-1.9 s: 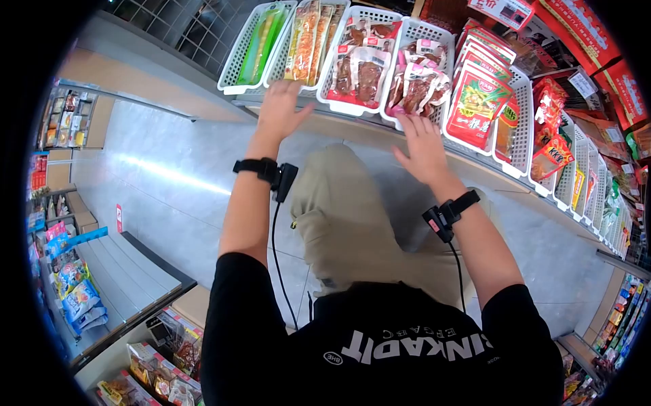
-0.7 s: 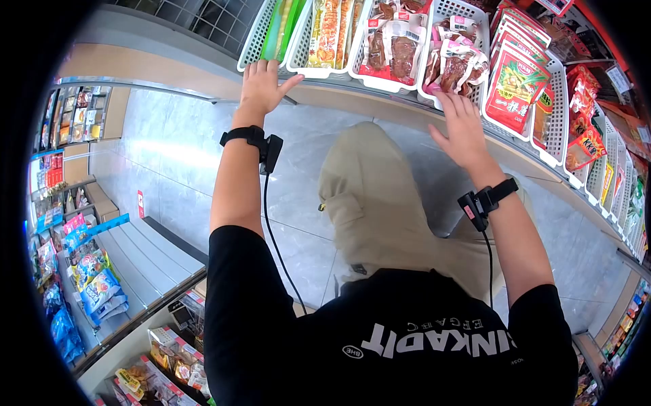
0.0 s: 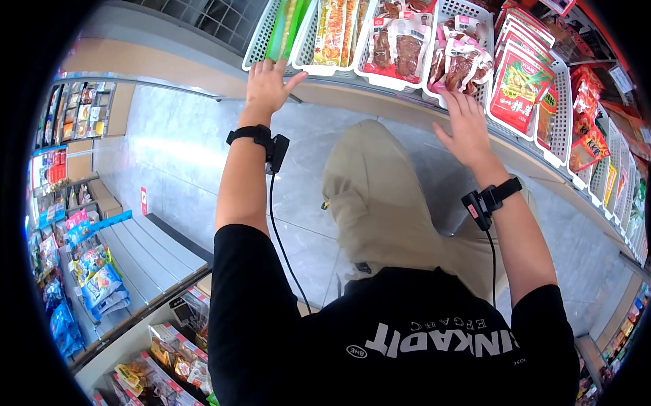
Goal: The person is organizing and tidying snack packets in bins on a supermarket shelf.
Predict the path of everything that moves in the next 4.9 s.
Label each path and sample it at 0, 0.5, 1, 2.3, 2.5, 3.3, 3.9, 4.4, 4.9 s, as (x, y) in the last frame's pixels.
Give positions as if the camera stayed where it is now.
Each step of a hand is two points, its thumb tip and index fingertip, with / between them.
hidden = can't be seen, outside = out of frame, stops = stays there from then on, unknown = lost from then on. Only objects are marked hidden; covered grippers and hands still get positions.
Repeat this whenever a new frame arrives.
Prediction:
left hand: (307, 73)/(285, 58) (306, 75)/(285, 59) (408, 84)/(404, 59) (575, 157)/(574, 131) (594, 145)/(581, 127) (586, 106)/(583, 109) unknown
right hand: (439, 120)/(443, 88) (440, 125)/(447, 91) (463, 133)/(476, 104) (592, 199)/(597, 192) (597, 195)/(604, 182) (603, 146)/(595, 137) (609, 129)/(597, 114) (623, 138)/(611, 122) (624, 123)/(603, 109)

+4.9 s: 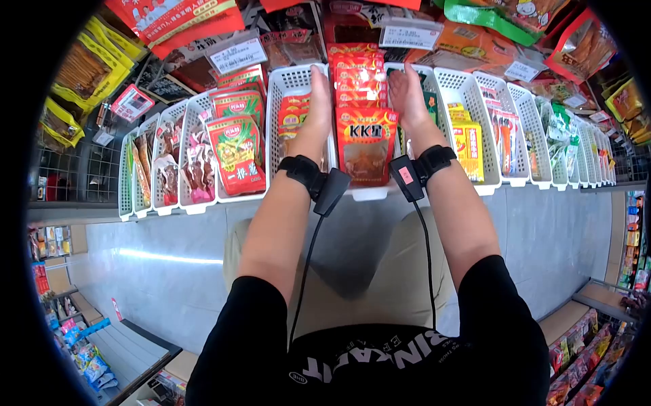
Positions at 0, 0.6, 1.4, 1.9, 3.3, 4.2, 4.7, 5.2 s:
stack of red KK snack packets: (365, 137) (363, 136) (367, 143) (368, 147) (369, 141) (366, 143) (367, 155) (368, 159)
small bunch of red KK snack packets: (356, 58) (357, 58) (357, 64) (361, 70) (363, 74) (363, 75) (353, 78) (343, 72)
left hand: (312, 59)/(327, 70) (316, 39)/(330, 53) (328, 53)/(339, 59) (342, 72)/(346, 77) (354, 77)/(353, 67) (366, 85)/(361, 62) (340, 82)/(334, 73) (337, 72)/(334, 62)
right hand: (408, 57)/(391, 68) (398, 44)/(380, 54) (374, 93)/(372, 78) (384, 89)/(390, 70) (382, 89)/(385, 75) (384, 110)/(385, 96) (384, 127)/(386, 113) (385, 135)/(387, 125)

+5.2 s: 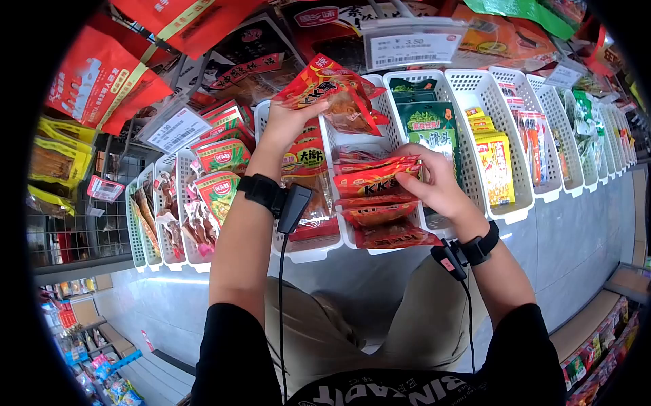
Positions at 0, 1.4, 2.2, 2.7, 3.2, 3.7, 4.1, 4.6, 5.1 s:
stack of red KK snack packets: (380, 199) (376, 191) (378, 190) (382, 188) (379, 187) (381, 185) (380, 187) stops
small bunch of red KK snack packets: (336, 95) (373, 122) (373, 123) (373, 130) (367, 122) (372, 120) (373, 108) (350, 83) (360, 91)
left hand: (327, 99)/(322, 85) (330, 144)/(351, 119) (360, 121)/(344, 101) (330, 121)/(330, 108) (318, 86)/(338, 96) (377, 97)/(370, 118) (359, 97)/(360, 105) (343, 62)/(352, 77) (374, 70)/(377, 87)
right hand: (397, 174)/(398, 159) (408, 125)/(418, 95) (396, 105)/(383, 106) (403, 100)/(372, 109) (391, 86)/(378, 105) (422, 84)/(397, 95) (427, 270)/(428, 258) (368, 242)/(374, 200) (373, 249)/(376, 214)

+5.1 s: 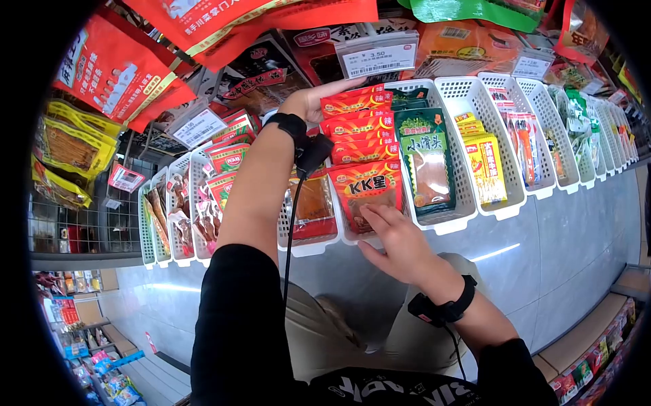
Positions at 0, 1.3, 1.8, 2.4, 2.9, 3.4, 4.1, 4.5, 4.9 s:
small bunch of red KK snack packets: (355, 100) (356, 93) (344, 90) stops
left hand: (364, 81)/(369, 97) (350, 85)/(343, 69) (378, 159)/(362, 121) (344, 144)/(337, 143) (339, 135)/(327, 138) (336, 125)/(327, 121) (336, 151)/(331, 146) (336, 163)/(337, 154) (343, 163)/(345, 150)
right hand: (365, 241)/(367, 208) (369, 229)/(371, 199) (366, 215)/(367, 200) (389, 140)/(388, 128) (392, 115)/(398, 100) (363, 199)/(361, 167) (381, 185)/(372, 174) (376, 172)/(364, 153) (380, 168)/(374, 158)

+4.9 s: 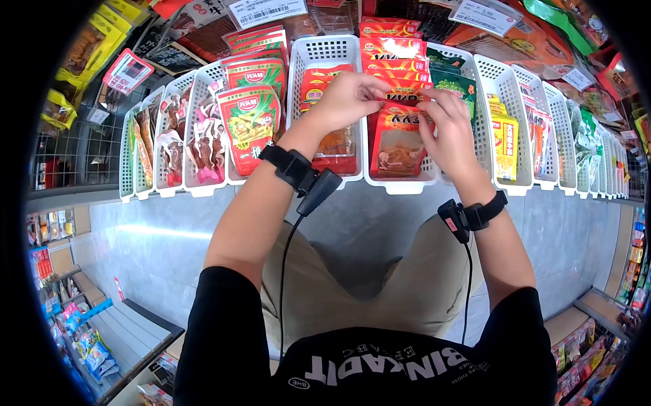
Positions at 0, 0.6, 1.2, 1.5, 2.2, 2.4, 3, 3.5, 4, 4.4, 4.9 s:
stack of red KK snack packets: (397, 132) (398, 131) (403, 127) (407, 142) (408, 135) (409, 132) (408, 132) (407, 132) (402, 125) (397, 129) (404, 127)
left hand: (387, 100)/(390, 89) (382, 85)/(377, 81) (373, 75)/(370, 68) (374, 95)/(379, 93) (375, 57)/(365, 54) (376, 61)/(366, 55) (380, 67)/(375, 51) (383, 59)/(377, 51) (374, 36)/(367, 29) (391, 49)/(371, 32) (376, 55)/(364, 49)
right hand: (425, 114)/(423, 103) (420, 109)/(420, 96) (439, 85)/(441, 74) (429, 111)/(423, 103) (442, 94)/(432, 90) (442, 92)/(434, 89) (441, 94)/(434, 89) (440, 93)/(432, 88) (416, 88)/(447, 53) (395, 94)/(407, 58) (408, 121)/(420, 65)

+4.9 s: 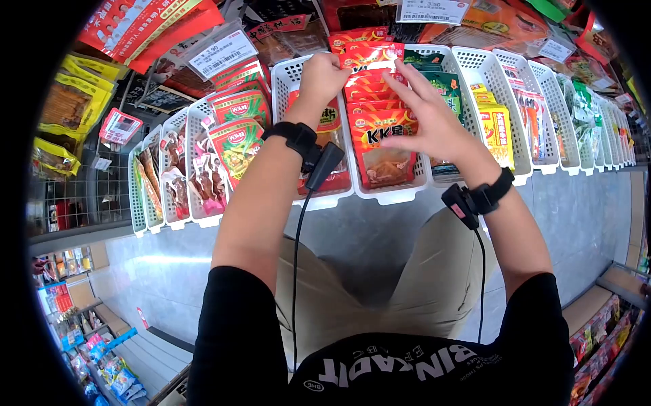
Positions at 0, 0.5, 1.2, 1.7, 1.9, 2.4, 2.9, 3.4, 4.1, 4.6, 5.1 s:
stack of red KK snack packets: (381, 138) (386, 138) (387, 143) (413, 160) stops
left hand: (350, 68)/(338, 64) (376, 85)/(351, 51) (391, 120)/(390, 80) (452, 125)/(445, 77) (453, 106)/(442, 62) (440, 114)/(431, 61) (444, 107)/(423, 78) (446, 105)/(428, 69) (430, 64)/(431, 57) (428, 64)/(423, 61) (462, 74)/(436, 63)
right hand: (386, 131)/(387, 72) (396, 132)/(389, 80) (481, 141)/(479, 119) (501, 159)/(502, 143) (499, 168)/(502, 152) (493, 170)/(499, 151) (491, 172)/(499, 151) (494, 177)/(499, 159) stops

